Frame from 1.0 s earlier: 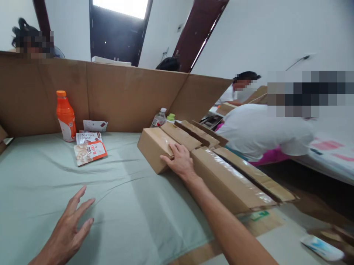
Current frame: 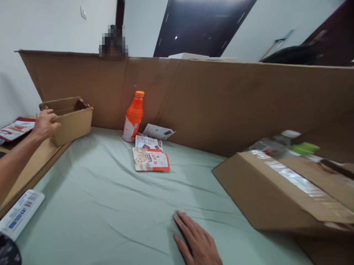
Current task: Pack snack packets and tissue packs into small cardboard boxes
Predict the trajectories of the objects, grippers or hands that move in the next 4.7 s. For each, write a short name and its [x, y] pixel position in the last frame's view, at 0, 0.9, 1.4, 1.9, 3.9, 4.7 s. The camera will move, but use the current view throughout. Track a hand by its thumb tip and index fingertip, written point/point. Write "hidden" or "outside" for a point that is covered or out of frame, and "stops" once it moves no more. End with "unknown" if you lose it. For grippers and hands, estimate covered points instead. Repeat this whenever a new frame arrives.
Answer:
small open cardboard box: [68, 120] [200, 256] [193, 264] outside [194, 262] [178, 239]
red and white snack packet: [151, 160] [150, 159] [199, 157] outside [169, 249] [169, 249]
white snack packet with brown squares: [149, 144] [149, 144] [149, 144] [149, 144] hidden [155, 231]
left hand: [67, 120]/[63, 114] [96, 249]/[127, 259] [102, 247]/[126, 258] [113, 250]/[129, 257] outside [133, 258]/outside
right hand: [177, 235]/[172, 217] [162, 168]/[149, 155] [201, 166]/[191, 161] outside unknown

